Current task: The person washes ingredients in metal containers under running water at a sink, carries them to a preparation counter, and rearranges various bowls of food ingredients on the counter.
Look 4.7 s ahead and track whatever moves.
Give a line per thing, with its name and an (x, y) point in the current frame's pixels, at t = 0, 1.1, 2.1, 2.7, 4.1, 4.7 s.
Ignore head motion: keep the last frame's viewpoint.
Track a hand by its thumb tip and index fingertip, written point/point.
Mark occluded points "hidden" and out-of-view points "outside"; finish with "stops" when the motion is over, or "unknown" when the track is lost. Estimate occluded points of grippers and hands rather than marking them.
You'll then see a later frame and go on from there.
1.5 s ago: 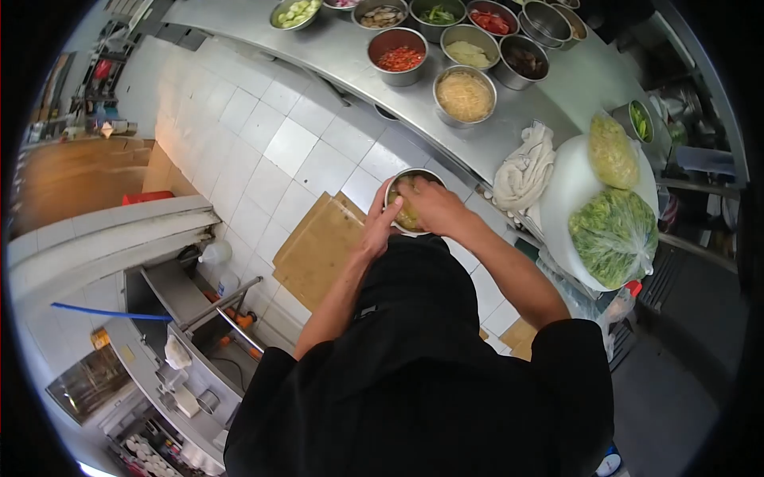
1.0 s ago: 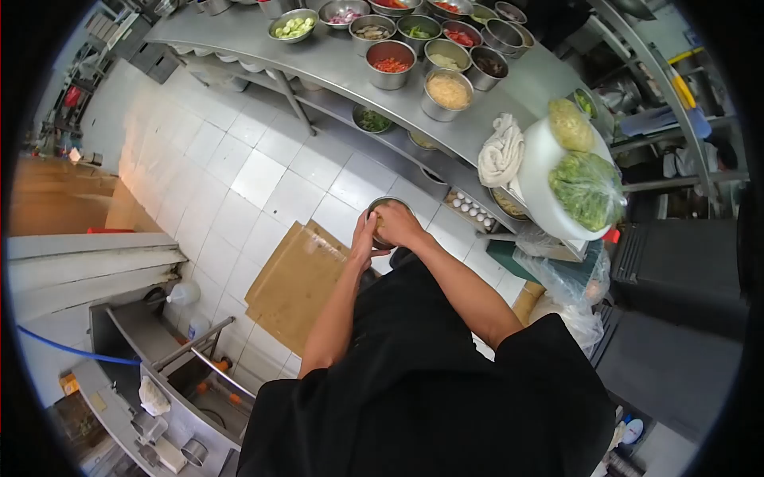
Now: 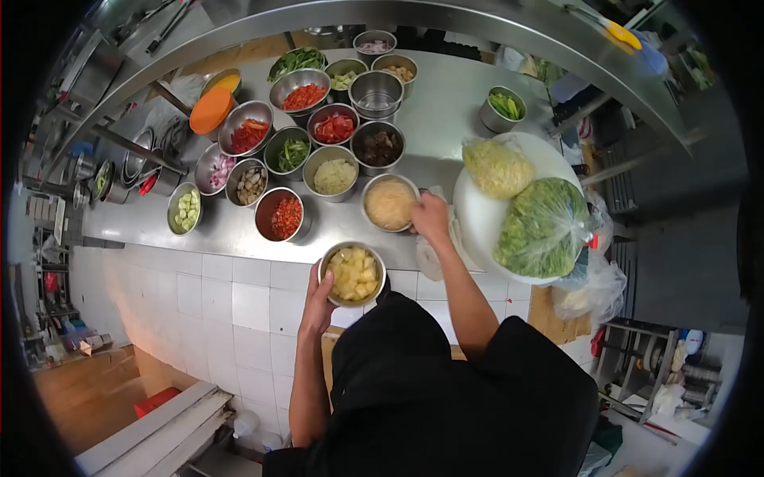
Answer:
steel pot of yellow chunks: (352, 274) (329, 215) (371, 235) (377, 235) (359, 204) (358, 201)
steel pot of beige minced garlic: (390, 203) (405, 186) stops
steel pot of chopped red chili: (282, 216) (282, 216) (296, 221) (291, 285) (124, 183) (118, 184)
steel pot of pale yellow minced ginger: (331, 174) (331, 174) (326, 177) (241, 254) (107, 183) (101, 201)
left hand: (329, 271)/(328, 258) (304, 375)/(308, 375) (315, 209)/(333, 200) (267, 275)/(265, 260) (114, 182)/(116, 175) (108, 182)/(103, 187)
right hand: (410, 202)/(414, 211) (356, 205)/(346, 204) (387, 265)/(393, 251) (393, 267)/(393, 255) (354, 234)/(364, 234) (352, 229)/(364, 224)

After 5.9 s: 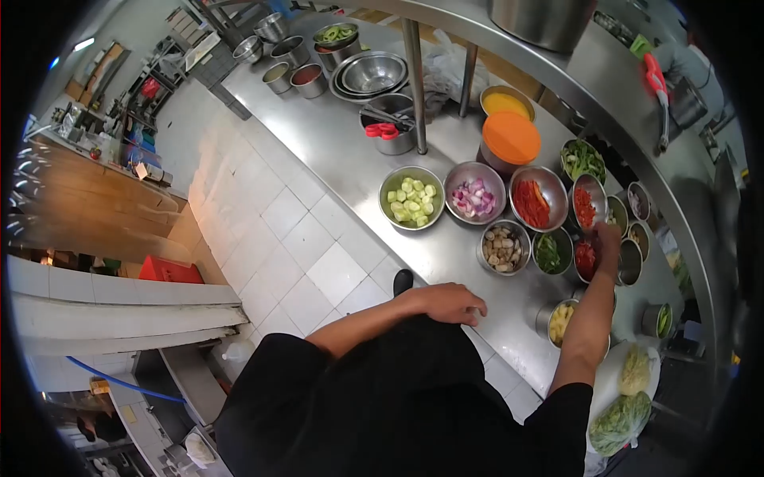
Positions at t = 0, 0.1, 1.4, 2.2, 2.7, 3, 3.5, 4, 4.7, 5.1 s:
steel pot of yellow chunks: (559, 323) (559, 323) (559, 323) (559, 323) (559, 323) (546, 359) (547, 378) (553, 348) (534, 347) (505, 322)
steel bowl of diced red pepper: (587, 204) (588, 202) (320, 142) (283, 71) stops
steel pot of red pepper chunks: (585, 259) (585, 259) (585, 259) (585, 259) (585, 259) (590, 262) (565, 282) (565, 279) (558, 304) (549, 336)
steel pot of sliced green peppers: (552, 252) (552, 252) (552, 252) (552, 252) (552, 252) (544, 260) (534, 327) (513, 309) (569, 268) (580, 269)
left hand: (474, 326)/(482, 314) (465, 315)/(473, 305) (292, 157)/(306, 161) (309, 86)/(316, 87) (535, 285)/(556, 297) (571, 261)/(588, 278) (557, 316)/(568, 313) (542, 304)/(548, 309) (584, 244)/(595, 238) (577, 260)/(591, 247)
right hand: (596, 225)/(595, 228) (593, 221)/(593, 223) (320, 141)/(326, 152) (502, 280)/(507, 271) (535, 341)/(541, 343) (535, 387)/(542, 382) (538, 405)/(551, 397) (542, 381)/(555, 368) (544, 328)/(548, 319) (523, 325)/(538, 318)

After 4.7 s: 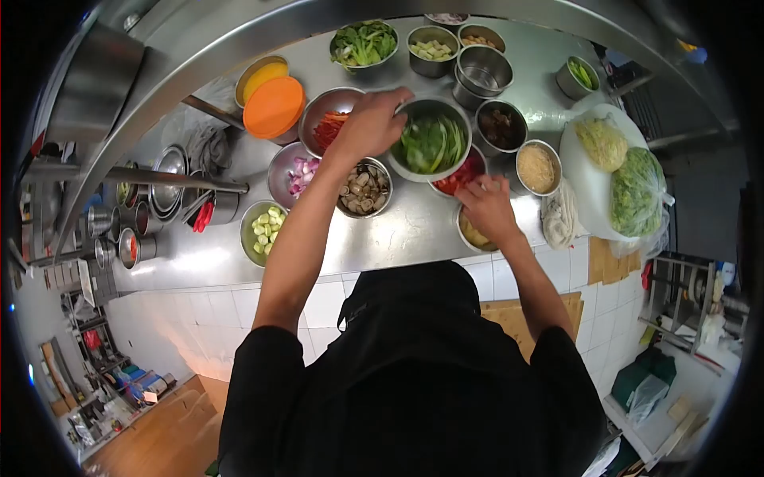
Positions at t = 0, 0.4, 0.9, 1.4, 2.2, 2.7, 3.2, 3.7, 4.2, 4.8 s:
steel pot of yellow chunks: (476, 230) (426, 240) (423, 231) (423, 231) hidden hidden (193, 259) (159, 255) (159, 255) hidden
steel pot of red pepper chunks: (460, 173) (479, 207) (470, 190) (471, 196) (497, 205) (502, 201) (413, 215) (261, 269) (192, 270) (173, 241)
steel pot of sliced green peppers: (430, 140) (446, 125) stops
steel bowl of red onion pieces: (296, 175) (296, 175) (305, 178) (266, 175) (428, 233) (333, 258) (172, 264) (143, 250) stops
left hand: (403, 116)/(409, 97) (421, 130)/(420, 105) (280, 170)/(275, 160) (236, 172)/(232, 165) (398, 228)/(390, 219) (302, 268)/(303, 259) (177, 279)/(181, 277) (170, 291)/(188, 265) (186, 283)/(191, 277) (254, 247)/(253, 248)
right hand: (467, 207)/(461, 196) (445, 225)/(449, 207) (444, 215)/(442, 196) (495, 206)/(510, 187) (520, 212)/(523, 217) (520, 209)/(524, 209) (431, 202)/(445, 202) (267, 247)/(278, 243) (269, 319)/(262, 304) (406, 226)/(399, 198)

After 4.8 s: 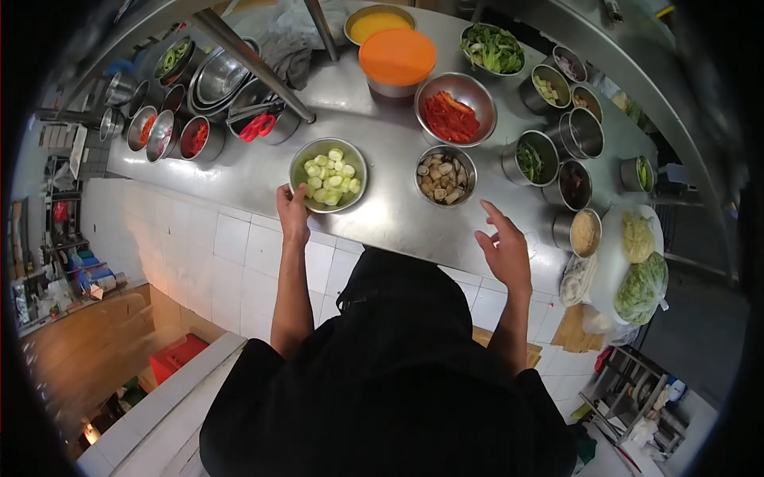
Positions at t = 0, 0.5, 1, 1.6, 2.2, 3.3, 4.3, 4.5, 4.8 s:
steel pot of sliced green peppers: (534, 159) (534, 159) (534, 159) (520, 163) (515, 128) (515, 128) (515, 134) (503, 187) (511, 241)
steel bowl of cucumber pieces: (328, 175) (347, 121) stops
steel pot of sliced mushrooms: (445, 176) (445, 176) (445, 176) (447, 178) (459, 203) (355, 237) (238, 162) stops
steel pot of dark wood ear fungus: (572, 186) (572, 186) (572, 186) (572, 186) (533, 192) (308, 193) (200, 170) stops
steel bowl of red pepper strips: (456, 111) (456, 111) (456, 111) (456, 111) (456, 111) (456, 111) (456, 111) (456, 111) (446, 94)
left hand: (302, 183)/(297, 183) (398, 215)/(405, 206) (422, 218)/(434, 190) (423, 216)/(430, 195) (430, 222)/(442, 218) (337, 225)/(343, 210) (391, 137)/(385, 133) (435, 112)/(424, 114) (413, 98)/(415, 99)
right hand: (482, 234)/(487, 207) (496, 234)/(500, 211) (531, 199)/(545, 178) (515, 201)/(526, 191) (508, 223)/(523, 212) (497, 230)/(495, 218) (507, 164)/(518, 150) (500, 218)/(509, 212) (510, 273)/(515, 264)

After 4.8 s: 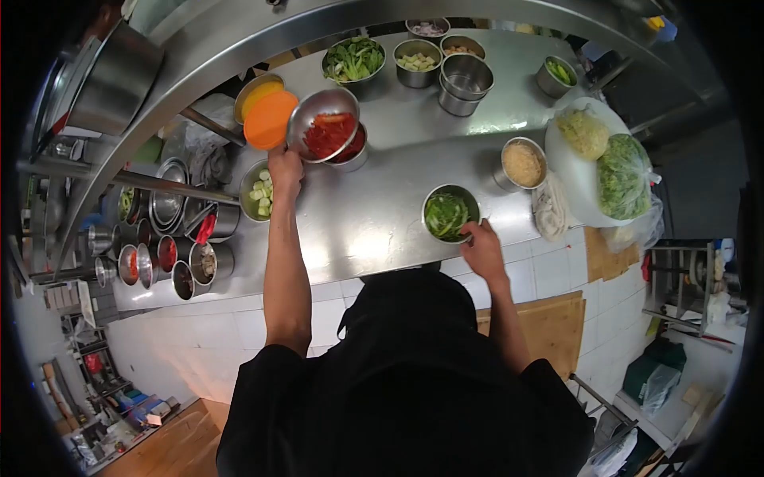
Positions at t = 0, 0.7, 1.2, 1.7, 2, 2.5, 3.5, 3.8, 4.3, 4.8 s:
steel pot of beige minced garlic: (522, 165) (522, 165) (523, 162) (479, 174) (360, 211) (204, 321) (116, 281) (113, 264) (97, 267) (97, 267)
steel pot of sliced green peppers: (450, 213) (463, 197) (468, 197) (432, 212) (335, 285) (208, 380) (107, 309) (100, 298) (76, 304) (76, 304)
steel bowl of red pepper strips: (323, 125) (338, 162) (351, 237) (335, 265) (279, 335) (243, 389) (157, 353) (129, 332) (121, 309) (117, 294)
steel pot of dark red chilies: (350, 149) hidden hidden hidden hidden hidden (167, 343) (140, 327) (134, 308) (132, 301)
left hand: (296, 146)/(299, 146) (324, 181)/(328, 182) (334, 251)/(335, 244) (312, 279)/(313, 274) (275, 350)/(275, 340) (254, 402)/(252, 394) (169, 362)/(169, 356) (139, 340)/(141, 333) (130, 316)/(132, 309) (130, 303)/(133, 299)
right hand: (466, 243)/(465, 232) (481, 204)/(491, 184) (496, 186)/(492, 168) (445, 193)/(445, 187) (344, 251)/(342, 252) (219, 347)/(216, 347) (125, 293)/(125, 293) (118, 279)/(120, 278) (98, 281)/(98, 279) (106, 315)/(106, 312)

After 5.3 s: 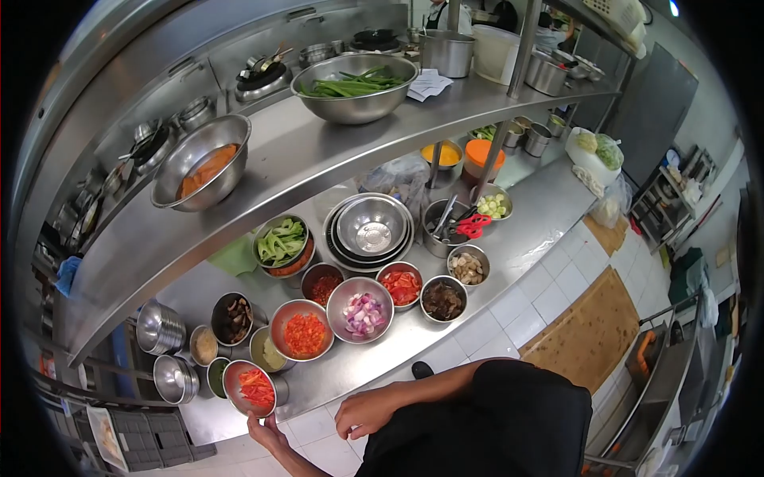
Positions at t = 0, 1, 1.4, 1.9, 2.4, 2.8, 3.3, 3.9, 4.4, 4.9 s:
left hand: (247, 412)/(252, 408) (260, 413)/(251, 411) (264, 417)/(253, 417) (312, 435)/(306, 426) (383, 444)/(384, 441) (371, 441)/(374, 441) (377, 440)/(376, 440) (372, 430)/(376, 434) (371, 438)/(373, 440) (375, 433)/(378, 436)
right hand: (357, 440)/(349, 438) (379, 434)/(366, 433) (393, 437)/(379, 438) (396, 432)/(380, 436) (393, 436)/(381, 447) stops

